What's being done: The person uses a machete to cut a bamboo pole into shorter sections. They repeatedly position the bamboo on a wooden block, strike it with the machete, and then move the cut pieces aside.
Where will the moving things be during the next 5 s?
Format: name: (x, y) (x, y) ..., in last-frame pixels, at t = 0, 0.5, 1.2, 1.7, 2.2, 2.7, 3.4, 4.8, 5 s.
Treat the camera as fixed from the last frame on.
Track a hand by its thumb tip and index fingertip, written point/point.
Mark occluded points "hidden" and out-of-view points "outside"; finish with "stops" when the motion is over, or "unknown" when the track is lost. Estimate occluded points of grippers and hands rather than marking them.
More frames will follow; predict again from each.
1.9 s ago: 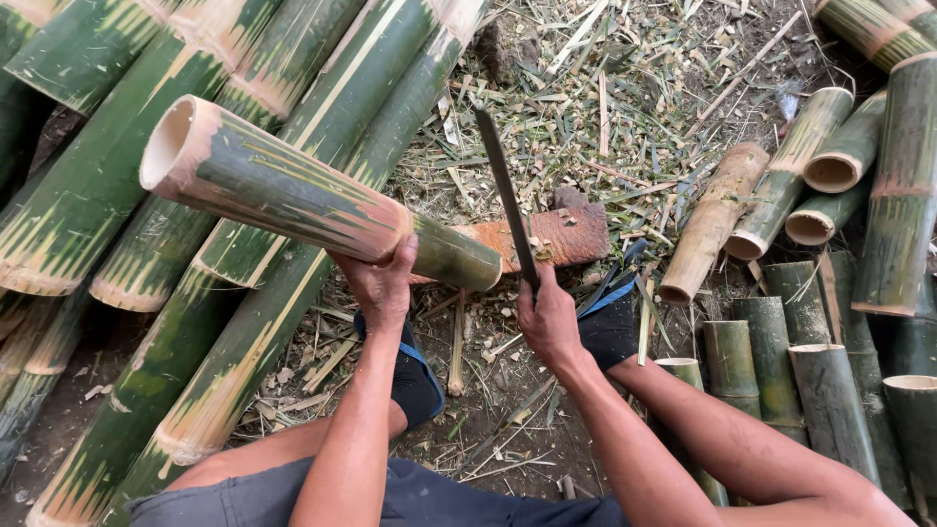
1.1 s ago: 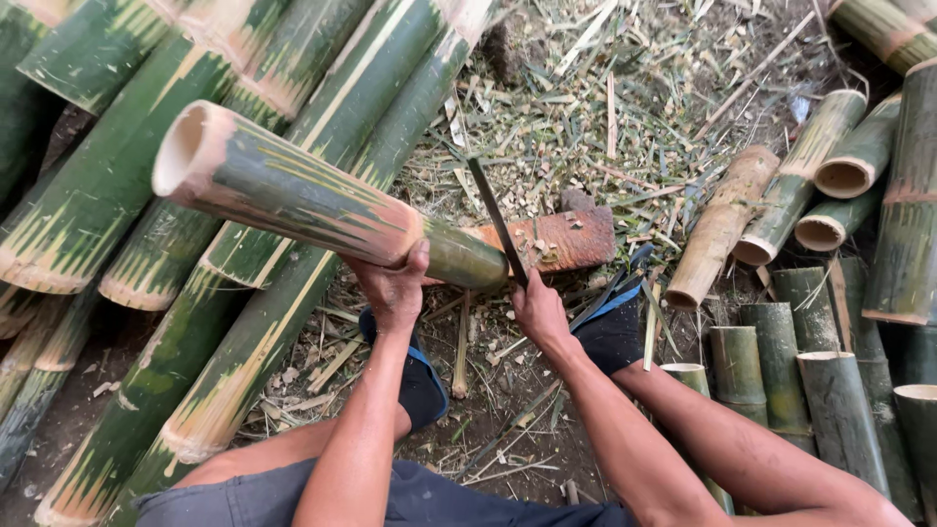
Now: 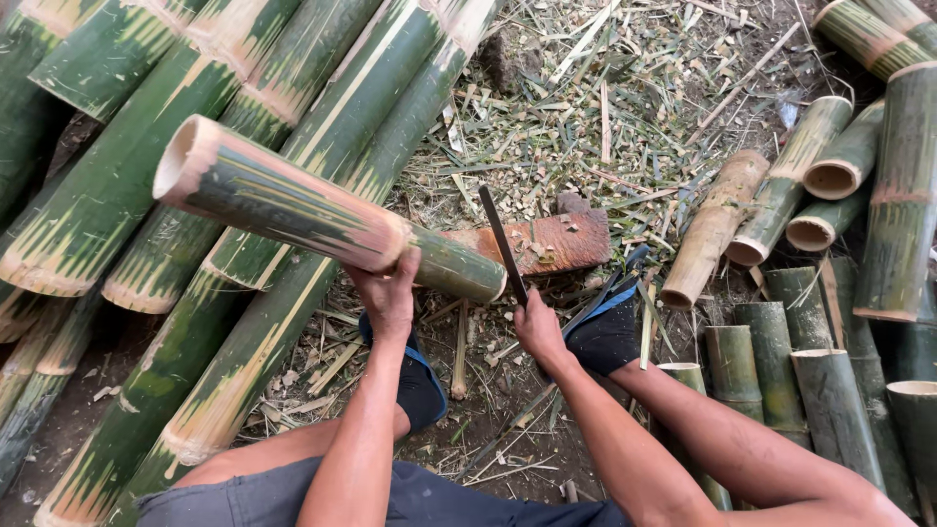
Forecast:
machete with blue handle: (505, 252) (519, 211) (507, 236) (503, 244) (502, 245) (510, 208) (498, 221) (512, 213) (501, 245)
right hand: (519, 306)/(529, 302) (524, 280)/(529, 281) (518, 287)/(526, 281) (519, 295)/(526, 286) (520, 295)/(526, 290) (523, 291)/(529, 291) (518, 282)/(527, 281) (525, 282)/(534, 282) (516, 300)/(525, 296)

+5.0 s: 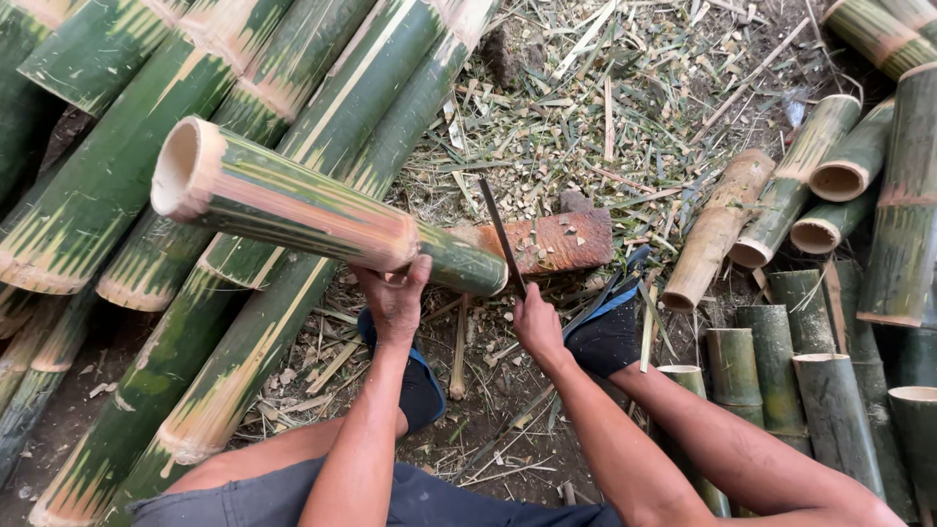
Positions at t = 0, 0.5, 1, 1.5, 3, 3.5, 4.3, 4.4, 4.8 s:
machete with blue handle: (504, 243) (526, 195) (511, 193) (516, 189) (520, 197) (504, 204) (493, 232) (504, 241) (499, 241)
left hand: (423, 261)/(351, 233) (417, 253)/(344, 233) (415, 253)/(342, 236) (418, 255)/(349, 231) (421, 234)/(321, 218) (426, 237)/(334, 218) (414, 242)/(346, 207) (413, 247)/(345, 212) (411, 252)/(339, 218)
right hand: (518, 299)/(528, 295) (529, 277)/(540, 277) (526, 277)/(536, 278) (529, 277)/(535, 280) (532, 282)/(541, 281) (526, 276)/(529, 281) (518, 283)/(522, 278) (518, 284)/(527, 277) (515, 296)/(525, 290)

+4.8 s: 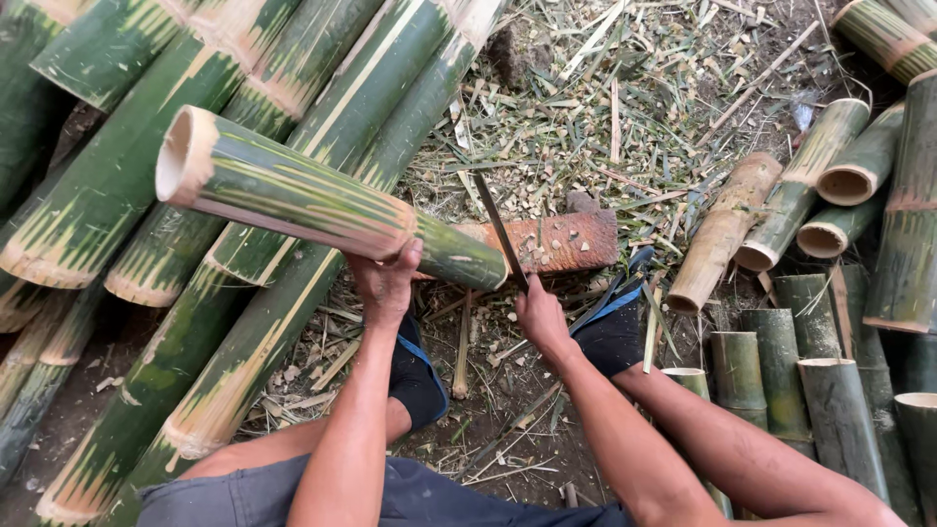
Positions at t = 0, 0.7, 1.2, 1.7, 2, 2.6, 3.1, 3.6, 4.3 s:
green bamboo section with pale streaks: (334, 209) (332, 209) (329, 218) (329, 219) (336, 224) (337, 214) (343, 217) (331, 223) (347, 225)
machete with blue handle: (504, 239) (535, 191) (516, 193) (513, 193) (508, 240) (536, 179) (518, 188) (520, 247) (505, 202)
left hand: (417, 247)/(346, 211) (419, 238)/(336, 217) (413, 245)/(350, 214) (414, 249)/(366, 219) (415, 251)/(372, 219) (422, 245)/(385, 218) (436, 252)/(398, 219) (411, 241)/(356, 216) (436, 241)/(392, 215)
right hand: (519, 293)/(528, 288) (533, 274)/(542, 272) (526, 273)/(536, 274) (528, 278)/(534, 278) (526, 294)/(533, 289) (534, 266)/(546, 263) (528, 267)/(536, 270) (528, 299)/(535, 291) (523, 263)/(533, 260)

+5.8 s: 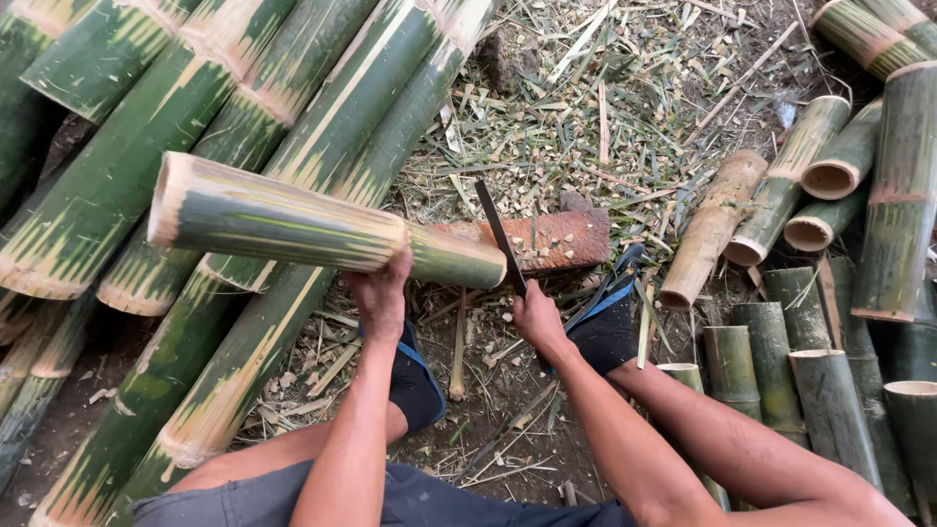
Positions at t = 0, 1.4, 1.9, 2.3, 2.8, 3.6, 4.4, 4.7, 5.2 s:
green bamboo section with pale streaks: (328, 231) (331, 238) (340, 234) (341, 240) (337, 239) (339, 242) (343, 241) (351, 247) (527, 204)
machete with blue handle: (502, 244) (514, 176) (494, 192) (515, 237) (531, 184) (509, 234) (522, 202) (509, 243) hidden
left hand: (404, 259)/(365, 225) (416, 263)/(393, 239) (433, 265)/(406, 233) (425, 269)/(394, 237) (423, 255)/(362, 237) (426, 263)/(389, 239) (425, 273)/(402, 246) (425, 273)/(408, 247) (553, 237)/(525, 198)
right hand: (519, 298)/(528, 294) (526, 267)/(531, 269) (515, 261)/(522, 263) (521, 290)/(528, 288) (536, 274)/(546, 273) (525, 290)/(532, 282) (539, 273)/(547, 268) (529, 291)/(537, 284) (555, 361)/(561, 312)

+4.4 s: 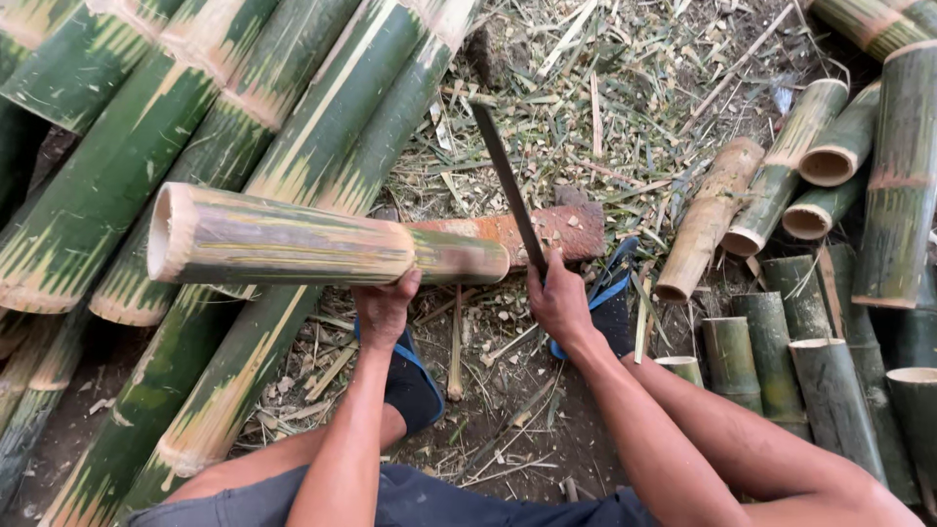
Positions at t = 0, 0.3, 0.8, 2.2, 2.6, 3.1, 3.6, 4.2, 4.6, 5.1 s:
green bamboo section with pale streaks: (329, 247) (336, 253) (502, 201) outside outside stops
machete with blue handle: (514, 199) (504, 240) hidden (537, 291) stops
dark green bamboo section: hidden hidden hidden hidden hidden outside outside (930, 350) (695, 230) (592, 268)
reddish wooden chopping block: (504, 236) (504, 236) (504, 236) (504, 236) (504, 236) (504, 236) (504, 236) (504, 236) (504, 236) (485, 252)
left hand: (416, 276)/(392, 249) (415, 276)/(398, 250) (543, 236)/(515, 196) (775, 362)/(756, 336) (695, 360)/(678, 340) (756, 385)/(733, 362) outside (886, 332)/(876, 278) (548, 220)/(521, 185) (445, 293)/(445, 226)
right hand: (533, 271)/(541, 265) (525, 288)/(532, 281) (552, 360)/(557, 309) outside (925, 350)/(926, 360) outside outside (878, 371)/outside (639, 324)/(693, 266) (548, 323)/(565, 277)

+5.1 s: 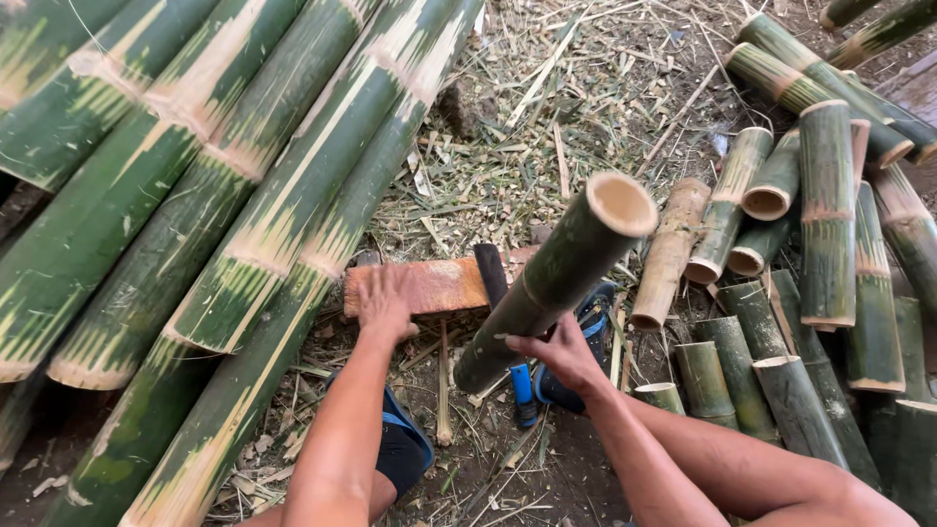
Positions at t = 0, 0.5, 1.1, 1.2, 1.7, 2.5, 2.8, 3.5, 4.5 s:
machete with blue handle: (505, 325) (505, 325) (505, 325) (505, 325) (479, 317) (432, 251) (448, 225) (452, 236) (446, 223)
dark green bamboo section: (549, 285) (551, 274) (544, 268) (475, 274) (336, 330) (383, 326) (373, 323) (382, 312) (376, 303)
reddish wooden chopping block: (447, 284) (443, 291) (466, 298) stops
left hand: (411, 331)/(405, 263) (384, 345)/(378, 276) (458, 310)/(433, 281) (403, 294)/(368, 288) (335, 356)/(240, 288) (377, 369)/(322, 258) (362, 365)/(302, 263) (402, 340)/(321, 267) (398, 323)/(314, 272)
right hand: (514, 345)/(524, 298) (536, 304)/(543, 278) (572, 272)/(543, 262) (519, 324)/(509, 316) (489, 363)/(504, 346) (478, 336)/(486, 319) (492, 340)/(499, 318) (480, 336)/(492, 320) (477, 334)/(488, 315)

